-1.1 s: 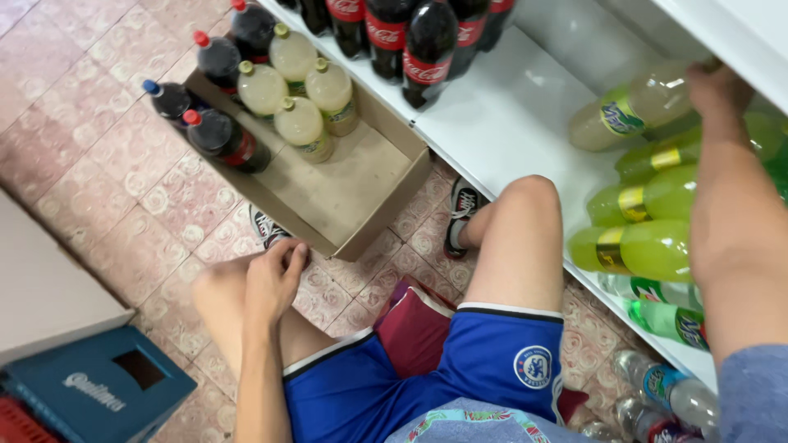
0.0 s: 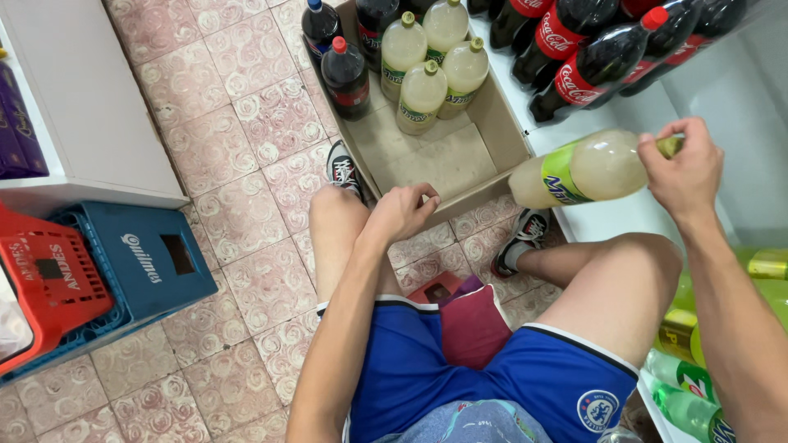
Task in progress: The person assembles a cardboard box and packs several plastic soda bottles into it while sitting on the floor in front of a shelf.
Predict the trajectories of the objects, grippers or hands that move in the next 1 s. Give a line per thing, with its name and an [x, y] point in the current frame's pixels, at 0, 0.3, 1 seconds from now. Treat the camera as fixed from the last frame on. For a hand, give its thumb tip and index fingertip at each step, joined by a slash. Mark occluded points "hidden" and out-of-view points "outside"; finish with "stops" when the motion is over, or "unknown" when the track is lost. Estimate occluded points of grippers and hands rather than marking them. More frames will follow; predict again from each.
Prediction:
pale yellow soda bottle with green label: [589, 170] [530, 137] [475, 114]
right hand: [648, 144]/[666, 147] [564, 99]/[581, 101] [491, 94]/[508, 88]

